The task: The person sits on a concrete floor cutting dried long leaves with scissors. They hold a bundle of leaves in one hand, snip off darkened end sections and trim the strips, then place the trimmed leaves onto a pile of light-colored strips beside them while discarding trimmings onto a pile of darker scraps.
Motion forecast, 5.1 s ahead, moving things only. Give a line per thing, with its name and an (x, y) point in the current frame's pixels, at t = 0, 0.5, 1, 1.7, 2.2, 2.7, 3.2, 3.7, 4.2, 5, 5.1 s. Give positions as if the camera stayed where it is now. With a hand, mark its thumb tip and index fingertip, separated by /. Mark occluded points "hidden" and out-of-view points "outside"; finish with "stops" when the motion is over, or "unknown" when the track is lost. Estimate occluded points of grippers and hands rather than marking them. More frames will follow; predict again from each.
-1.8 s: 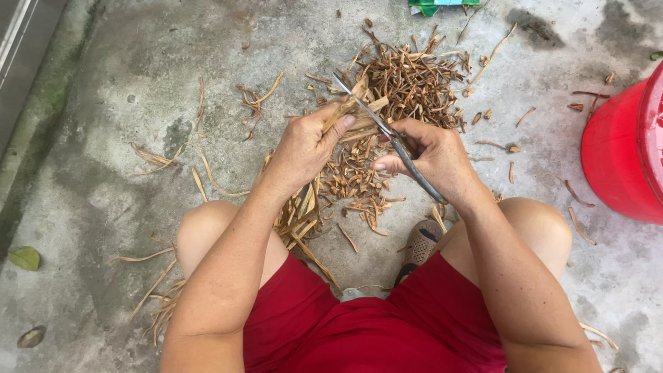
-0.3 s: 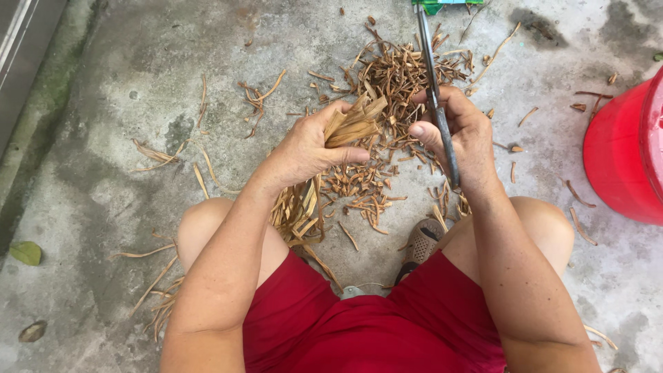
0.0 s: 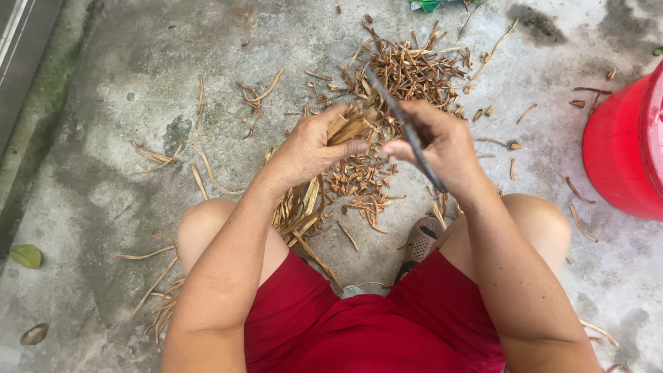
metal scissors: (404, 124) (420, 91) (362, 112) (583, 74) outside (627, 267) (507, 214) (583, 220) (556, 191) (488, 119) (478, 120)
bundle of dried leaves: (316, 161) (312, 150) (332, 152) (431, 121) outside (570, 262) (520, 275) hidden hidden hidden hidden
bundle of dried leaves: hidden hidden hidden hidden hidden hidden hidden hidden (257, 209) (246, 180) (240, 177)
left hand: (368, 148)/(357, 131) (357, 114)/(350, 115) (361, 102)/(359, 77) (389, 158)/(388, 143) (363, 152)/(370, 112) (358, 129)/(358, 108) (325, 139)/(327, 121) (266, 146)/(262, 139) (276, 199)/(257, 186) (259, 168)/(255, 172) (253, 158)/(252, 164)
right hand: (381, 154)/(393, 117) (386, 128)/(398, 94) (340, 142)/(352, 106) (519, 85)/(556, 55) outside unknown

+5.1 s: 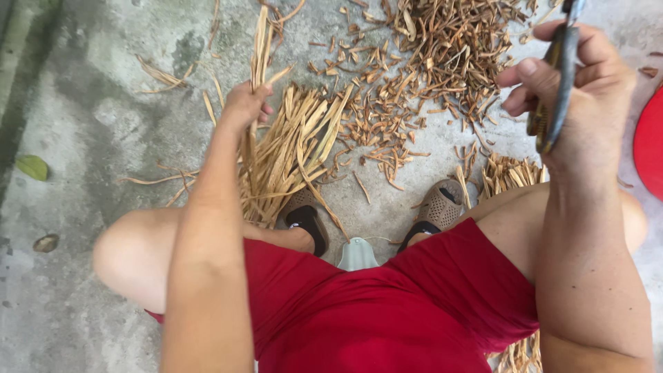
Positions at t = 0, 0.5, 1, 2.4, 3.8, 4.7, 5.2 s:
metal scissors: (561, 62) (496, 64) (481, 67) (497, 80) (496, 84) (458, 90) (459, 93)
bundle of dried leaves: (255, 109) (300, 36) (373, 32) (373, 88) (365, 92) (357, 95) (366, 91)
left hand: (271, 88)/(269, 96) (333, 25)/(345, 26) (406, 32)/(410, 35) (417, 67)/(431, 75) (411, 70)/(418, 98) (413, 56)/(401, 50) (425, 88)/(412, 61)
right hand: (526, 61)/(539, 38) (459, 97)/(480, 43) (451, 114)/(467, 67) (476, 111)/(492, 66) (464, 118)/(476, 92) (435, 129)/(459, 83) (436, 124)/(452, 95)

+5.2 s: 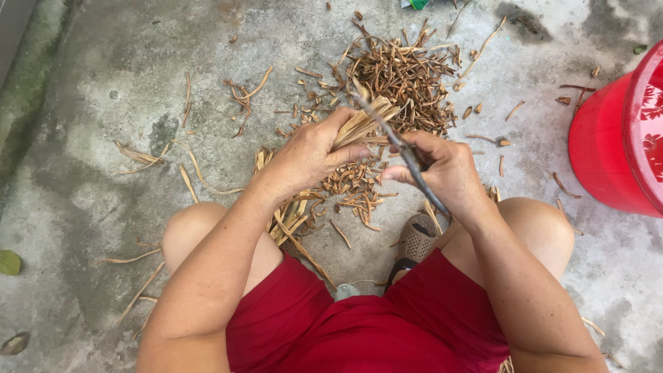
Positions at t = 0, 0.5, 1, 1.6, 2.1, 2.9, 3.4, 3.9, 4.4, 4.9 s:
metal scissors: (400, 147) (408, 148) (417, 140) (402, 137) (426, 107) (402, 93) outside (565, 204) (495, 208) (556, 204)
bundle of dried leaves: (321, 155) (315, 161) (315, 162) (319, 160) (316, 147) (375, 107) (529, 135) outside (511, 266) hidden
left hand: (368, 148)/(356, 127) (362, 155)/(362, 136) (366, 166)/(363, 146) (368, 148)/(362, 137) (361, 122)/(362, 114) (391, 132)/(376, 72) (380, 167)/(385, 119) (356, 148)/(363, 117) (337, 158)/(338, 138) (253, 145)/(249, 134)
right hand: (386, 175)/(395, 149) (396, 169)/(405, 141) (391, 174)/(400, 141) (386, 166)/(403, 129) (392, 147)/(402, 112) (377, 114)/(397, 81) outside outside (493, 220)/(508, 209) (540, 212)/(559, 200)

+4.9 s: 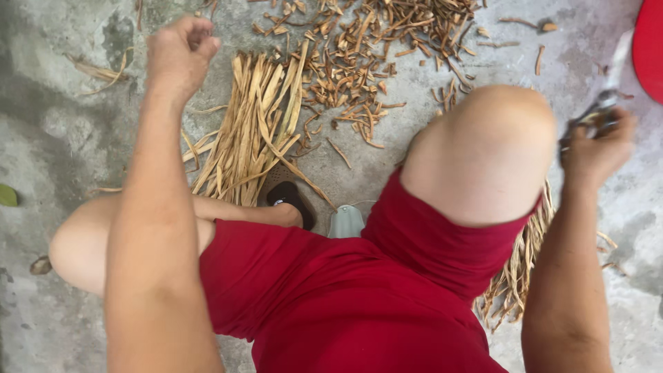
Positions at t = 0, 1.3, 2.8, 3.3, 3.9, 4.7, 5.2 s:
metal scissors: (603, 106) outside outside outside outside outside outside
bundle of dried leaves: hidden (234, 128) outside outside outside outside outside
left hand: (217, 45)/(211, 30) (255, 111)/(239, 107) outside outside outside outside outside
right hand: (580, 117)/(609, 100) outside outside outside outside outside outside

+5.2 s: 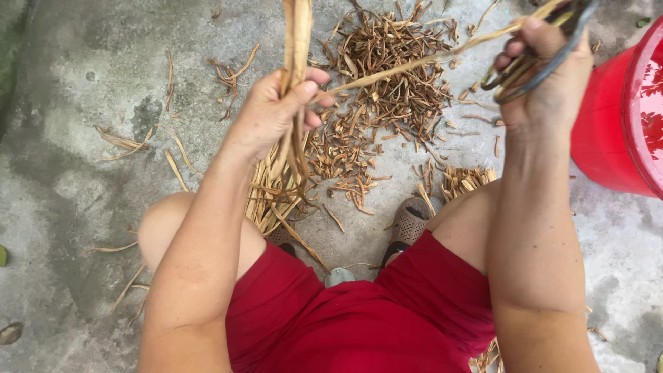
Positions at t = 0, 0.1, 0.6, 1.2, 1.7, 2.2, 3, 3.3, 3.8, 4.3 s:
metal scissors: (549, 47) (573, 46) (543, 56) (504, 68) (414, 80) (380, 86) (419, 58) (403, 77) (373, 102) (365, 108)
bundle of dried leaves: (294, 93) (274, 88) (239, 88) (324, 96) (372, 121) (350, 117) (313, 107) (297, 96) stops
single pale dried leaf strip: (425, 62) (429, 66) (434, 74) (442, 87) stops
left hand: (313, 84)/(323, 78) (293, 75)/(304, 72) (253, 53)/(263, 52) (338, 94)/(348, 105) (379, 131)/(392, 141) (332, 72)/(360, 58) (337, 81)/(349, 81) (311, 70)/(329, 67) (308, 69)/(325, 74) (316, 72)/(333, 84)
right hand: (531, 21)/(547, 17) (568, 20)/(574, 21) unknown

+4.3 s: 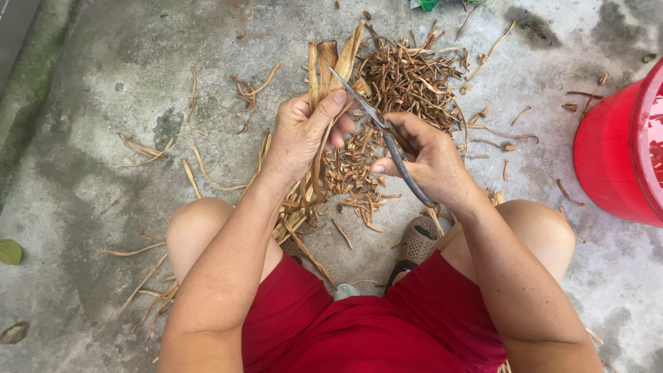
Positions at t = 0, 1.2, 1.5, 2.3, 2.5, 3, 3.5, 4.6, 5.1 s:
metal scissors: (383, 130) (408, 121) (419, 118) (400, 139) (399, 137) (425, 101) (412, 95) (380, 113) (396, 94)
bundle of dried leaves: (321, 114) (322, 123) (315, 133) (313, 146) (313, 146) (324, 134) (344, 137) (302, 127) (309, 118)
left hand: (340, 95)/(354, 106) (345, 103)/(358, 112) (342, 113)/(341, 132) (346, 124)/(343, 149) (339, 121)/(354, 135) (355, 111)/(361, 121) (369, 118)/(377, 121) (325, 95)/(326, 79) (336, 89)/(338, 79)
right hand: (374, 168)/(381, 121) (396, 155)/(397, 121) (406, 159)/(405, 114) (390, 175)/(386, 146) (391, 173)/(387, 145) (387, 135)/(402, 103) (380, 121)/(398, 95) (358, 140)/(379, 98) (373, 117)/(382, 99)

